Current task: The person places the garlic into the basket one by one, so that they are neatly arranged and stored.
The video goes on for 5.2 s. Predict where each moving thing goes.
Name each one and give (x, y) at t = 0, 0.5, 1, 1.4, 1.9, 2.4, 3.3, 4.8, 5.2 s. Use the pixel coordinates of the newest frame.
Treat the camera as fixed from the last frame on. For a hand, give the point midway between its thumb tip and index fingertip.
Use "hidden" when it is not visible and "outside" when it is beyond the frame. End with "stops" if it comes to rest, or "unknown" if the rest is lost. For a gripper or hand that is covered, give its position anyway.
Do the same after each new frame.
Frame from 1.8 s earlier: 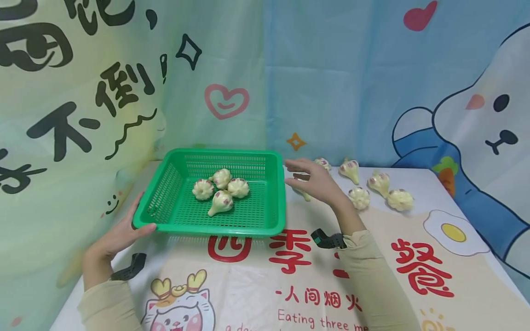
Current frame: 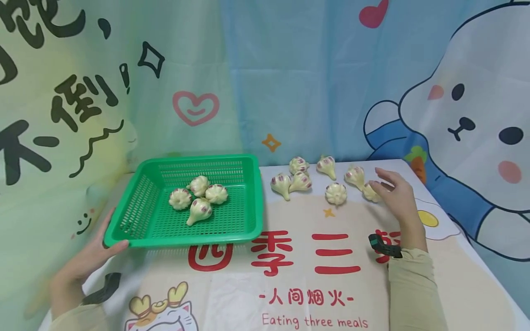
garlic bulb: (373, 191) (373, 191) (374, 190) (375, 190) (374, 189) (375, 189) (376, 188) (371, 180) (370, 179)
right hand: (376, 174) (382, 179) (380, 183) stops

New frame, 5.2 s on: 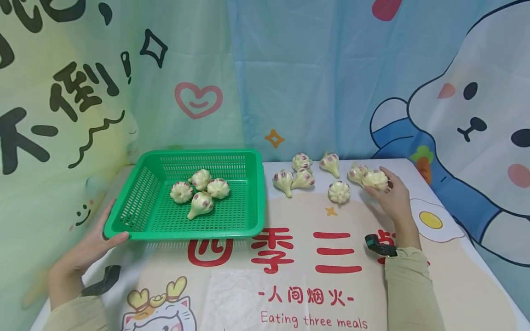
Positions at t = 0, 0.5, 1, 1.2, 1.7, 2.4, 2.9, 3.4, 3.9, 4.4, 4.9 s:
garlic bulb: (375, 179) (372, 176) (366, 173) (363, 170) (356, 166) (333, 167) (323, 169) (309, 176) (293, 186) (277, 197) (250, 202)
right hand: (377, 174) (375, 171) (368, 169) (366, 167) (357, 164) (334, 166) (325, 168) (311, 174) (295, 185) (278, 195) (253, 201)

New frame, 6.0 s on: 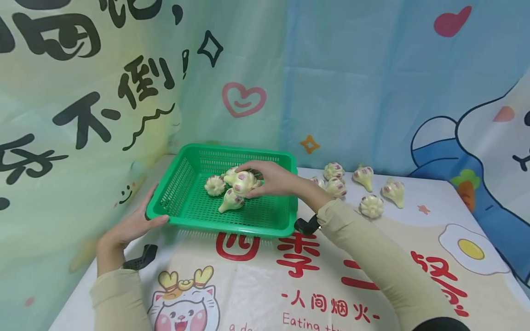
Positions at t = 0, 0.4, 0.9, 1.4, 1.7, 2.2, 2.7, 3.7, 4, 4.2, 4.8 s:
garlic bulb: (245, 184) (222, 178) (211, 177) (201, 178) (203, 180) (203, 182) (204, 188) (204, 196) (207, 197) (209, 198) (211, 200)
right hand: (248, 184) (230, 179) (219, 177) (212, 178) (214, 179) (214, 182) (215, 186) (215, 194) (215, 194) stops

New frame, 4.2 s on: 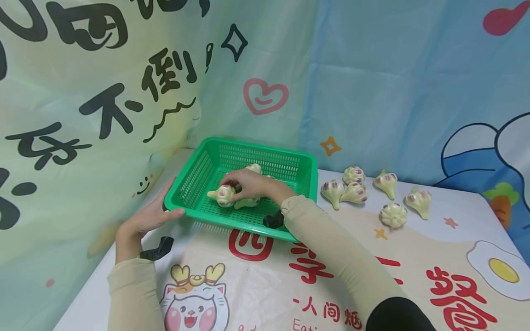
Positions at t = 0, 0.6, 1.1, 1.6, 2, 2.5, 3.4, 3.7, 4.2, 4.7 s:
right hand: (232, 194) (234, 194) (235, 194) (235, 193) (238, 188) (254, 177) (355, 172) (381, 174) (411, 181) (405, 192)

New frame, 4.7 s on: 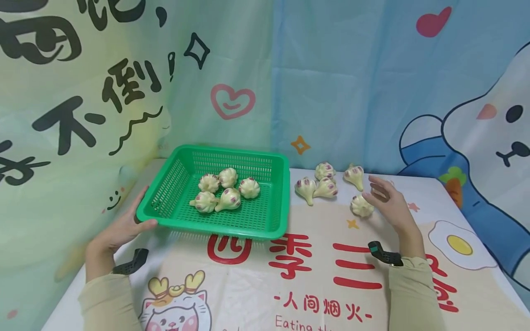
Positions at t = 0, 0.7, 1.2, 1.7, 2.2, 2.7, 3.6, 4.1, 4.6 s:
garlic bulb: (362, 205) (362, 205) (361, 204) (362, 204) (362, 205) (362, 203) (356, 201) (348, 195) (335, 193)
right hand: (370, 183) (368, 193) (366, 195) (363, 199) (362, 199) (362, 200) (356, 197) (349, 191) (337, 191)

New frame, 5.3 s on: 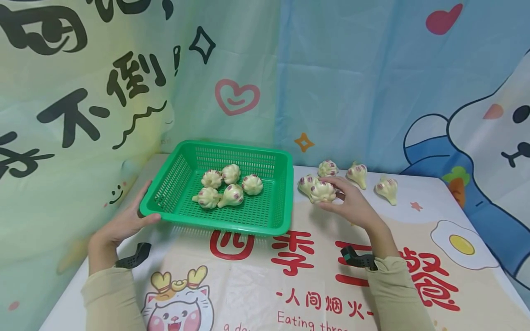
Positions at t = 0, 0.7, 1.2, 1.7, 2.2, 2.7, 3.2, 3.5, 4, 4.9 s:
garlic bulb: (322, 192) (316, 193) (314, 194) (303, 199) (291, 204) (285, 206) (277, 210) (271, 209) (259, 196) (253, 182)
right hand: (324, 191) (317, 193) (315, 194) (304, 199) (293, 204) (287, 207) (278, 209) (273, 209) (263, 195) (257, 180)

